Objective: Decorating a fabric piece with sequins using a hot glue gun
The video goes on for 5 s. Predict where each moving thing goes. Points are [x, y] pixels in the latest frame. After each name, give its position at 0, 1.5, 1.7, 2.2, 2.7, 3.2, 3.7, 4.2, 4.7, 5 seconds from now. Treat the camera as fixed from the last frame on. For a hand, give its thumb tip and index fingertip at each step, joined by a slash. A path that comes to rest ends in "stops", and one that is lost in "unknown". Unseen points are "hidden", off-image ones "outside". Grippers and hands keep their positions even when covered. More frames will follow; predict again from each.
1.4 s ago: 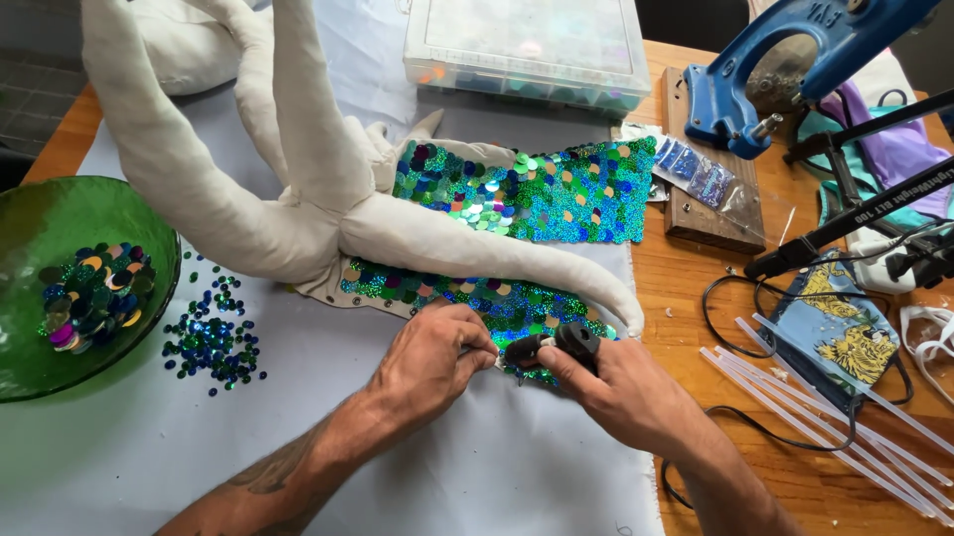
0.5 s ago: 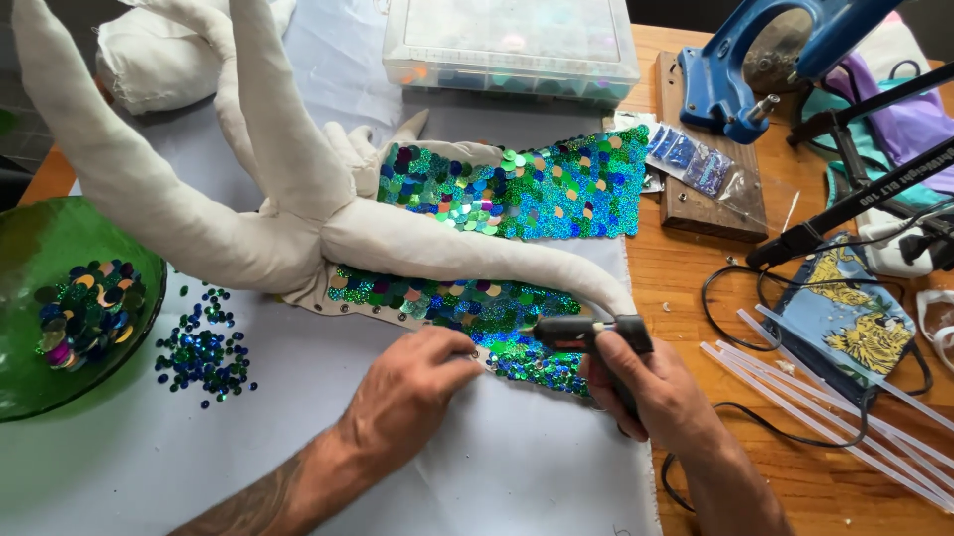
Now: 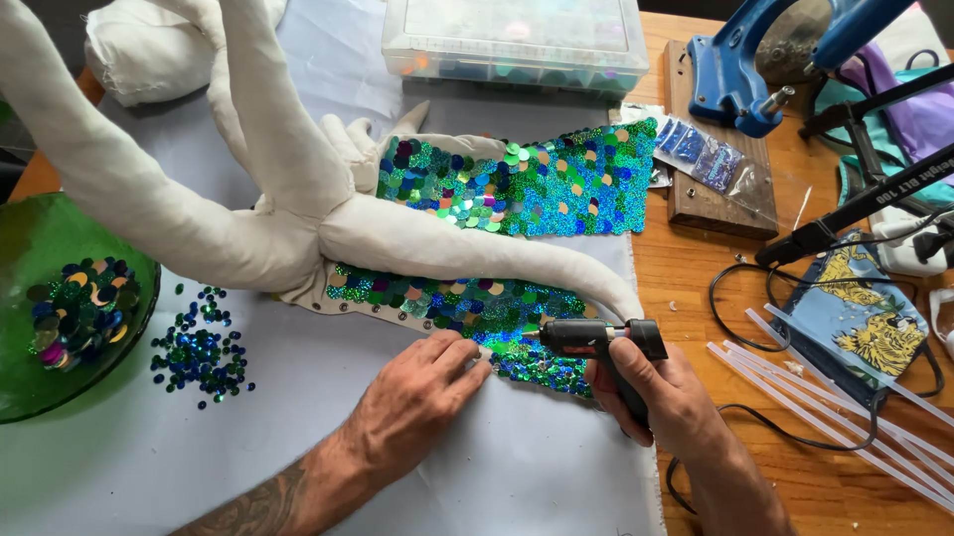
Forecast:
black hot glue gun: [608, 344] [623, 342] [619, 340] [569, 366] [561, 346] [554, 340] [569, 339] [595, 334] stops
left hand: [457, 368]/[485, 362] [233, 338]/[235, 325] [230, 334]/[239, 335] [359, 363]/[359, 357] [489, 353]/[481, 353] [492, 354]/[482, 352] [494, 357]/[483, 356] [474, 354]/[485, 356] [469, 355]/[487, 357] [465, 360]/[487, 358]
right hand: [619, 344]/[588, 385] [631, 336]/[610, 337] [629, 337]/[605, 343] [558, 367]/[596, 420] [540, 350]/[596, 392] [534, 348]/[599, 387] [550, 341]/[592, 394] [592, 332]/[592, 390] stops

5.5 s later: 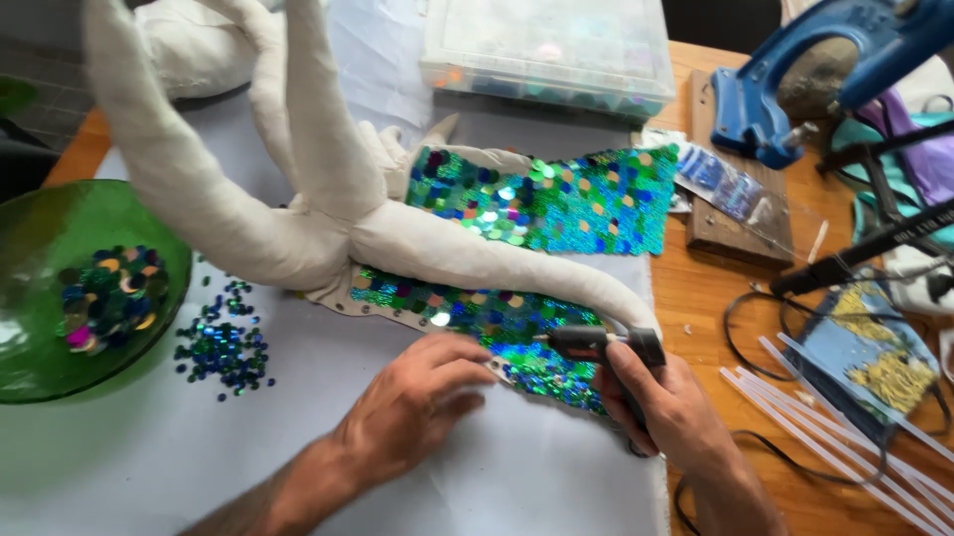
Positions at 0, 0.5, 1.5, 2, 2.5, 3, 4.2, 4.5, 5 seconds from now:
black hot glue gun: [614, 350] [615, 357] [602, 362] [581, 350] [571, 348] [591, 352] [610, 359] [635, 354] [654, 357]
left hand: [484, 399]/[486, 387] [258, 327]/[259, 311] [448, 368]/[439, 364] [496, 352]/[500, 353] [507, 353]/[496, 363] [508, 359]/[495, 368] [488, 365]/[504, 367] [486, 368]/[506, 355] [435, 471]/[412, 440]
right hand: [612, 351]/[605, 404] [613, 352]/[601, 403] [592, 363]/[612, 421] [564, 352]/[619, 402] [550, 350]/[621, 407] [569, 351]/[624, 407] [604, 353]/[606, 413] [652, 348]/[608, 389] [681, 354]/[629, 363]

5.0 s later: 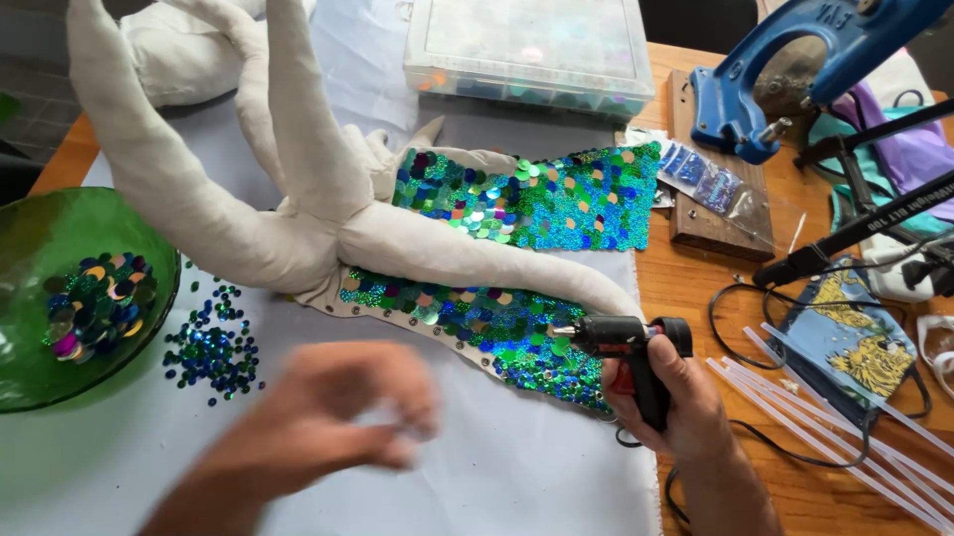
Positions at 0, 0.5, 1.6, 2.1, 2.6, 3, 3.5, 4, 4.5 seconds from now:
black hot glue gun: [635, 345] [624, 357] [796, 345] [866, 366] [852, 357] [829, 360] [755, 352] [748, 352] [672, 336]
left hand: [414, 455]/[391, 427] [223, 369]/[222, 350] [410, 456]/[424, 445] [476, 365]/[469, 370] [526, 506]/[525, 502] [525, 456]/[534, 451] [533, 357]/[537, 354] [541, 334]/[524, 346] [526, 327]/[525, 346]
right hand: [660, 342]/[612, 353] [642, 352]/[623, 339] [849, 372]/[762, 353] [913, 394]/[826, 380] [897, 388]/[811, 376] [869, 390]/[783, 377] [793, 378]/[706, 368] [784, 377]/[691, 362] [700, 344]/[639, 347]

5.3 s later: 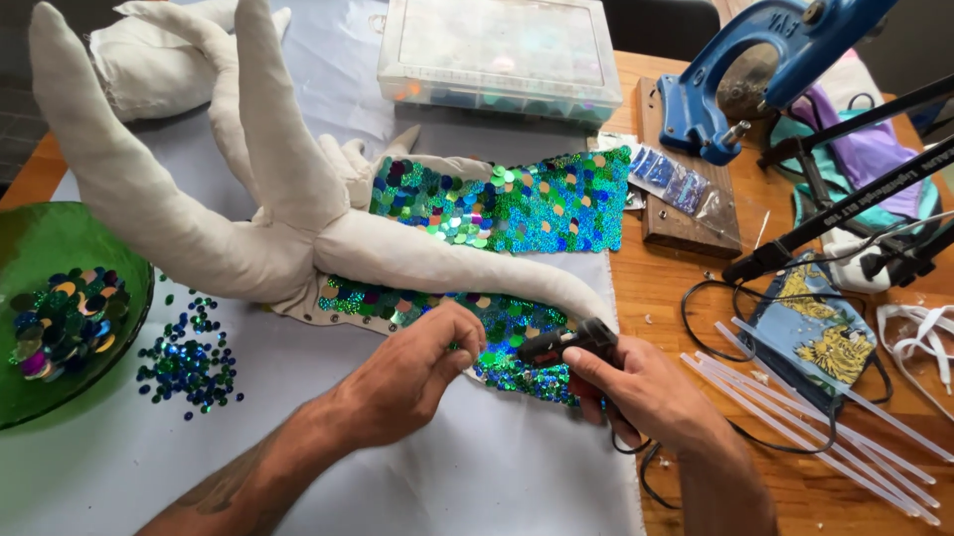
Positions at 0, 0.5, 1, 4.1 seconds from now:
black hot glue gun: [578, 347] [558, 340] [563, 343] [569, 349]
left hand: [464, 353]/[466, 364] [391, 416]/[394, 427] [373, 420]/[372, 434] unknown
right hand: [565, 356]/[587, 400] [543, 344]/[571, 396] [550, 345]/[573, 397] [557, 352]/[574, 401]

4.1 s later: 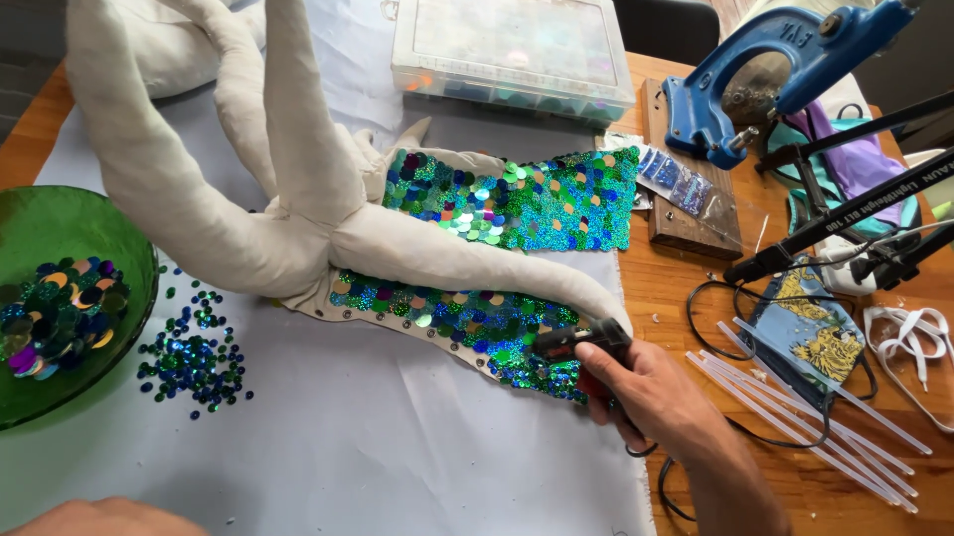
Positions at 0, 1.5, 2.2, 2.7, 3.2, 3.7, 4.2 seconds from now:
black hot glue gun: [590, 344] [640, 427] [582, 413] [561, 401] [555, 387] stops
right hand: [579, 348]/[596, 396] [608, 467]/[614, 420] [570, 435]/[551, 428] [553, 417]/[548, 429] [542, 398]/[556, 448] [546, 386]/[565, 446] [548, 388]/[564, 443]

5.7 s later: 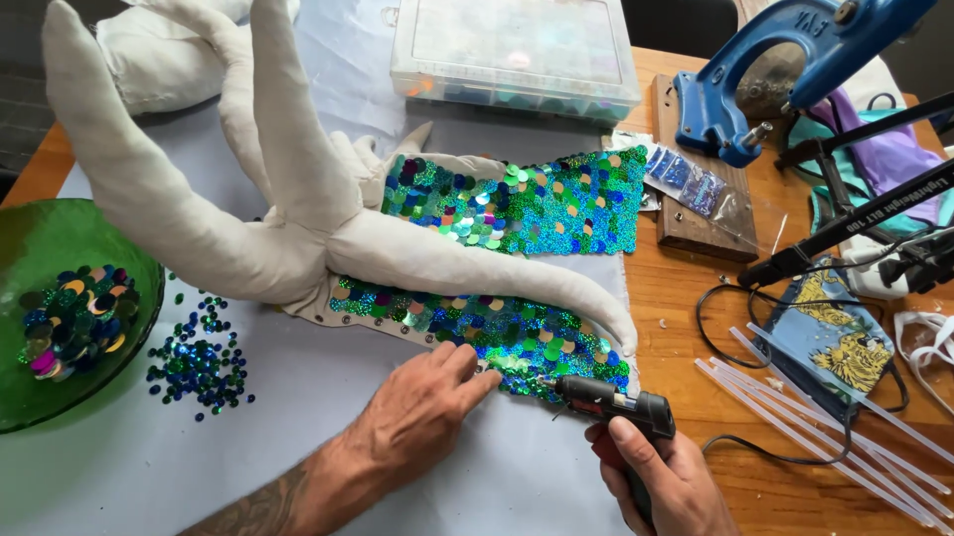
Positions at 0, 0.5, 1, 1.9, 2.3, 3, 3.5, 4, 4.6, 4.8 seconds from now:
black hot glue gun: [620, 409] [631, 414] [608, 396] [627, 387] [635, 384] [651, 386] [650, 383] [658, 406] [660, 407] [639, 410]
left hand: [448, 386]/[489, 377] [454, 388]/[490, 375] [455, 426]/[483, 404] [449, 480]/[426, 474] [454, 483]/[460, 470] [509, 383]/[509, 398] [528, 487]/[519, 490] [294, 535]/outside [460, 444]/[456, 441] [447, 426]/[460, 418]
right hand: [619, 420]/[601, 414] [632, 423]/[613, 422] [605, 421]/[562, 414] [628, 404]/[584, 408] [637, 400]/[582, 415] [657, 411]/[601, 397] [654, 405]/[610, 388] [628, 420]/[616, 392] [630, 417]/[613, 397] [610, 422]/[597, 403]

